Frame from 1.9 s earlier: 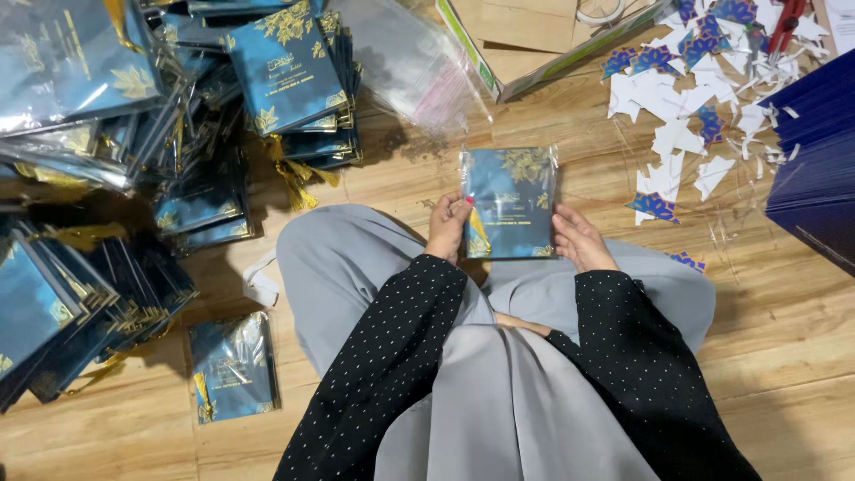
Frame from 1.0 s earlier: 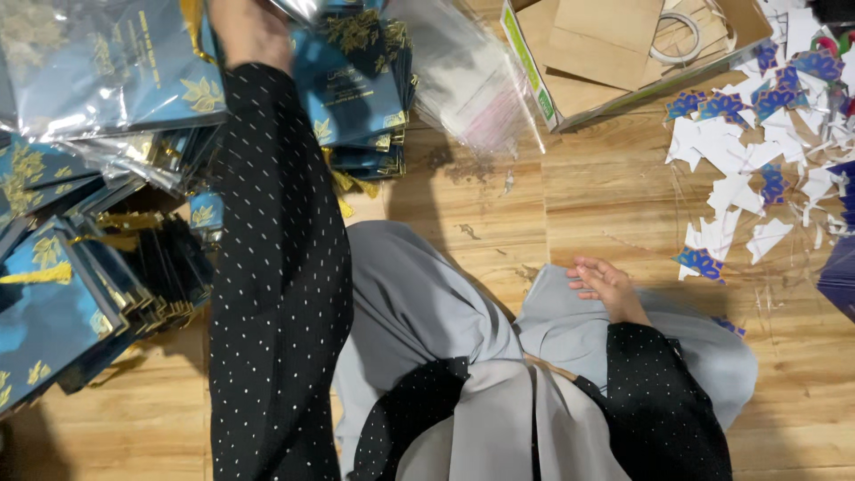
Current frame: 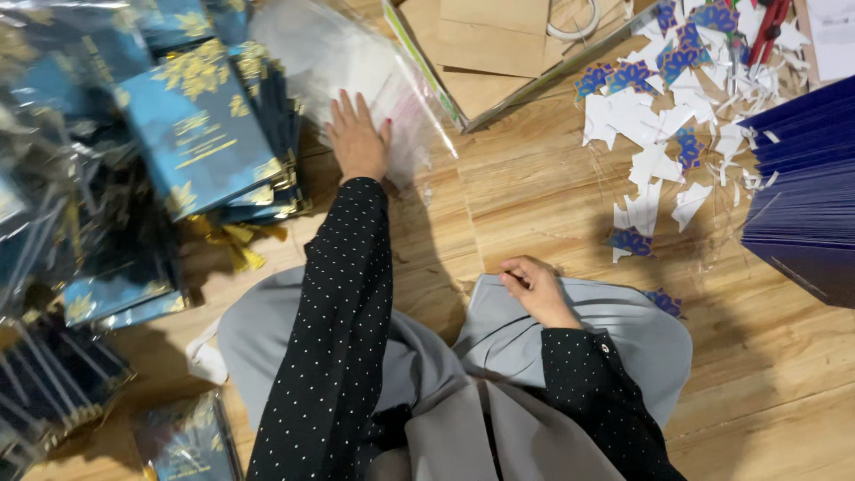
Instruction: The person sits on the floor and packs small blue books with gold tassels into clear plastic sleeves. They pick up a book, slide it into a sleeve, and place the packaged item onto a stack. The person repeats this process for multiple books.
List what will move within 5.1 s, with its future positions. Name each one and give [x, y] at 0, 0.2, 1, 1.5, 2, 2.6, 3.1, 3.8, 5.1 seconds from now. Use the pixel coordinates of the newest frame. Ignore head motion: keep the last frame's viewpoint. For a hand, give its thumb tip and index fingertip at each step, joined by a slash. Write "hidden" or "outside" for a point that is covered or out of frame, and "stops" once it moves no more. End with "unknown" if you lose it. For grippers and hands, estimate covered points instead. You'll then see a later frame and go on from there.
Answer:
clear plastic sleeve: [390, 110] [393, 114] [488, 214] [465, 256] [462, 298] [456, 286] [432, 327] stops
blue book with gold tassel: [200, 127] [200, 127] [200, 127] [200, 127] [200, 127] [200, 127] [200, 127] [203, 106] [287, 174]
left hand: [388, 123]/[359, 97] [368, 117]/[342, 86] [493, 264]/[489, 261] [453, 272]/[434, 237] [492, 295]/[467, 258] [474, 273]/[472, 273] [359, 174]/[287, 159] [191, 158]/[162, 187] [265, 177]/[233, 125]
right hand: [502, 277]/[500, 266] [505, 272]/[501, 268] [521, 252]/[512, 249] [530, 254]/[528, 258] [514, 266]/[515, 263] [515, 251]/[508, 258] [504, 249]/[515, 230] [533, 256]/[538, 240] [319, 196]/[320, 190]

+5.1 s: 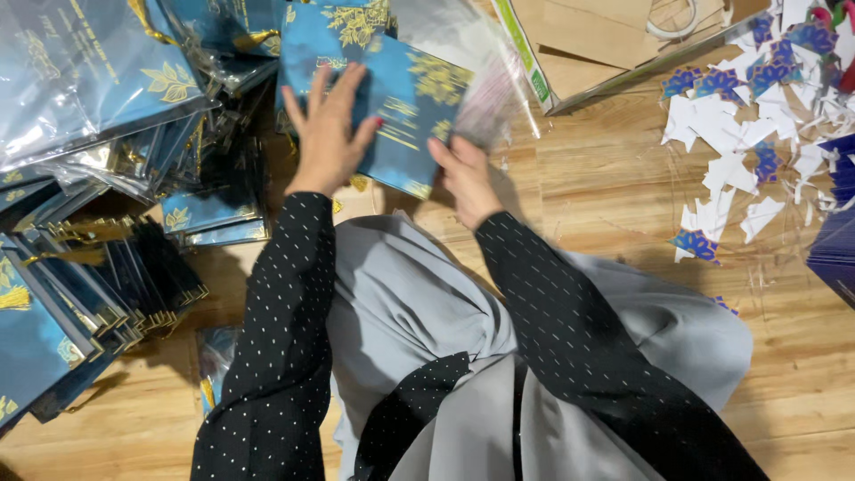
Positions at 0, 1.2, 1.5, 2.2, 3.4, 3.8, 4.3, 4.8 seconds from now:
blue book with gold tassel: [405, 118] [582, 264] [591, 258] [599, 260] [589, 270] [595, 272] [599, 268] [589, 266]
left hand: [380, 119]/[363, 65] [566, 209]/[543, 211] [657, 243]/[649, 217] [616, 201]/[613, 193] [550, 186]/[581, 161] [598, 237]/[589, 237] [604, 237]/[575, 247] [615, 235]/[588, 235]
right hand: [428, 144]/[426, 140] [610, 264]/[616, 250] [629, 261]/[627, 249] [630, 256]/[628, 250] [641, 263]/[636, 254] [621, 261]/[622, 252] [630, 262]/[631, 255] [611, 256]/[637, 239]

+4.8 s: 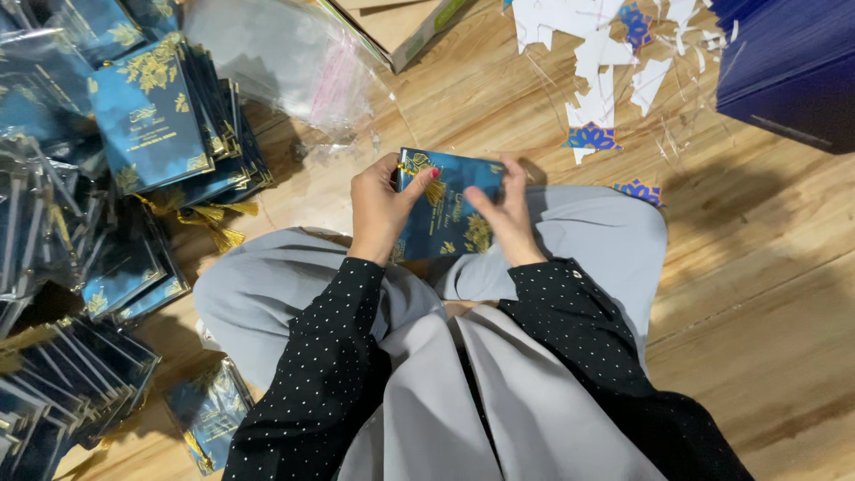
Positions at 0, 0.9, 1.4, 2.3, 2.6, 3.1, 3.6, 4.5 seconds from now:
clear plastic sleeve: [327, 184] [355, 184] [348, 187] [360, 186] [356, 183] [393, 194] [391, 182] [397, 202]
blue book with gold tassel: [448, 204] [533, 140] [486, 165] [491, 171] [494, 170] [506, 173] [511, 173] [520, 170]
left hand: [435, 167]/[419, 177] [445, 207]/[415, 187] [411, 192]/[412, 197] [412, 190]/[418, 194] [390, 176]/[393, 186] [372, 175]/[373, 171] [343, 164]/[341, 157] [421, 201]/[416, 188]
right hand: [466, 186]/[504, 159] [545, 122]/[522, 131] [476, 127]/[501, 124] [485, 138]/[501, 137] [489, 140]/[499, 138] [508, 151]/[503, 180] [513, 153]/[508, 182] [524, 151]/[499, 174]

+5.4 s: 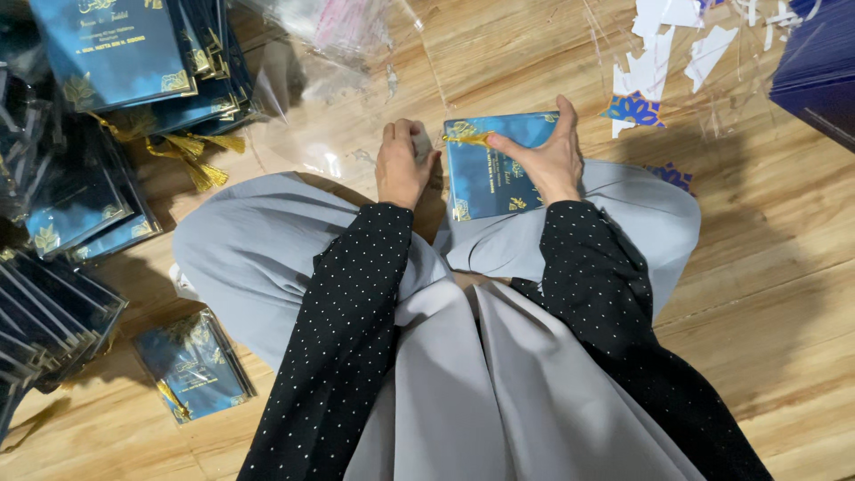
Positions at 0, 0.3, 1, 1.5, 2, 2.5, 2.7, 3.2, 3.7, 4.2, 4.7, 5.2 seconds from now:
clear plastic sleeve: [341, 131] [337, 127] [339, 128] [337, 130] [345, 137] [362, 131] [348, 134] [366, 137] [375, 136] [361, 134] [377, 138] [375, 146]
blue book with gold tassel: [501, 166] [497, 168] [499, 166] [496, 164] [497, 166] [493, 171] [503, 160] [522, 141] [527, 132] [537, 132] [532, 135] [527, 139]
left hand: [434, 153]/[416, 135] [423, 149]/[415, 147] [413, 154]/[408, 144] [424, 156]/[411, 158] [420, 156]/[402, 151] [416, 149]/[415, 152] [423, 158]/[422, 157] [431, 156]/[429, 161] [436, 153]/[433, 155] [423, 155]/[425, 157] [442, 147]/[441, 151] [451, 156]/[449, 158]
right hand: [489, 136]/[562, 94] [481, 148]/[553, 93] [487, 143]/[559, 95] [487, 138]/[559, 96] [486, 140]/[558, 100] [481, 148]/[552, 102] [493, 133]/[569, 96] [518, 111]/[601, 96] [532, 102]/[618, 102] [539, 100]/[630, 100] [535, 103]/[621, 105] [530, 104]/[611, 99]

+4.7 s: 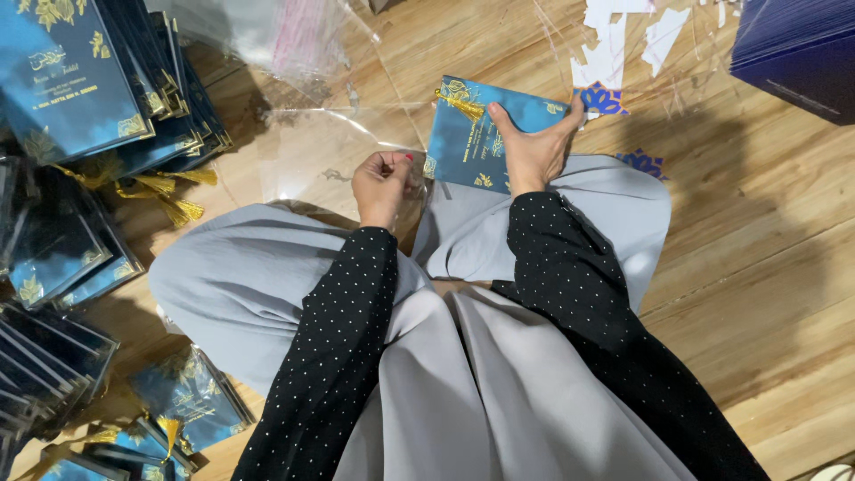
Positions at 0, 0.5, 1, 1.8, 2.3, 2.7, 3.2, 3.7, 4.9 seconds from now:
clear plastic sleeve: [341, 158] [342, 165] [324, 167] [335, 165] [356, 169] [359, 172] [350, 173] [361, 171] [373, 175]
blue book with gold tassel: [494, 138] [490, 142] [475, 161] [474, 158] [468, 157] [470, 154] [464, 156] [473, 150] [473, 152]
left hand: [407, 159]/[407, 163] [418, 167]/[417, 168] [395, 137]/[386, 109] [395, 128]/[400, 131] [405, 121]/[414, 121] [397, 117]/[413, 98] [414, 120]/[420, 99] [415, 109]/[415, 89] [415, 104]/[419, 94]
right hand: [492, 106]/[579, 99] [488, 107]/[568, 94] [470, 131]/[541, 103] [469, 131]/[532, 103] [464, 129]/[520, 101] [466, 127]/[520, 100] [459, 132]/[511, 98] [465, 126]/[524, 96] [467, 126]/[527, 103]

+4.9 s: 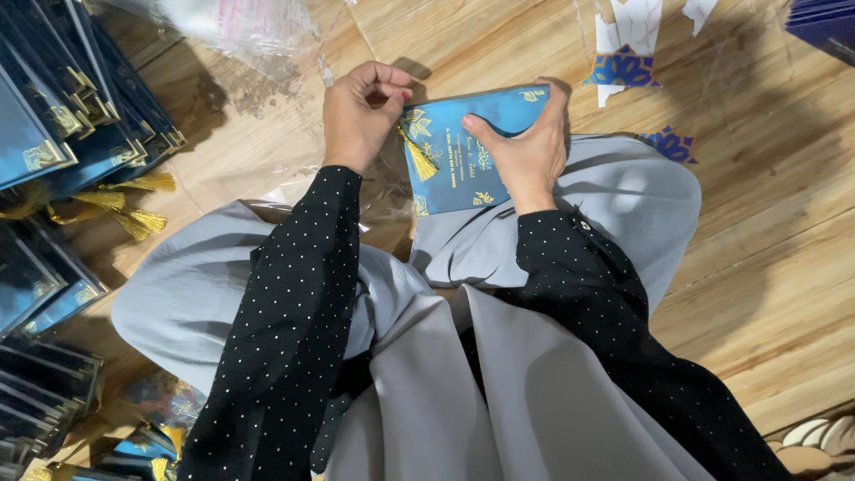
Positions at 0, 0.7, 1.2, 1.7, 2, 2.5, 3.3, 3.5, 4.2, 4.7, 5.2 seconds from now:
clear plastic sleeve: [358, 184] [336, 178] [335, 179] [335, 177] [336, 177] [342, 185] [374, 14] [377, 38] [422, 69] [420, 71] [421, 80]
blue book with gold tassel: [474, 150] [476, 149] [474, 147] [474, 146] [472, 146] [468, 150] [467, 110] [424, 121] [452, 183] stops
left hand: [403, 94]/[408, 83] [390, 121]/[391, 117] [375, 110]/[388, 120] [395, 119]/[393, 121] [389, 112]/[396, 106] [415, 104]/[417, 102] [376, 138]/[370, 126] [367, 127]/[362, 110] [430, 179]/[390, 142] [400, 163]/[384, 148] [402, 167]/[390, 150]
right hand: [467, 120]/[540, 89] [471, 118]/[536, 88] [471, 115]/[536, 85] [473, 114]/[538, 84] [469, 115]/[534, 81] [462, 120]/[524, 81] [528, 89]/[535, 88] [488, 127]/[501, 118] [484, 146]/[493, 146] [487, 130]/[482, 118] [491, 144]/[493, 140]

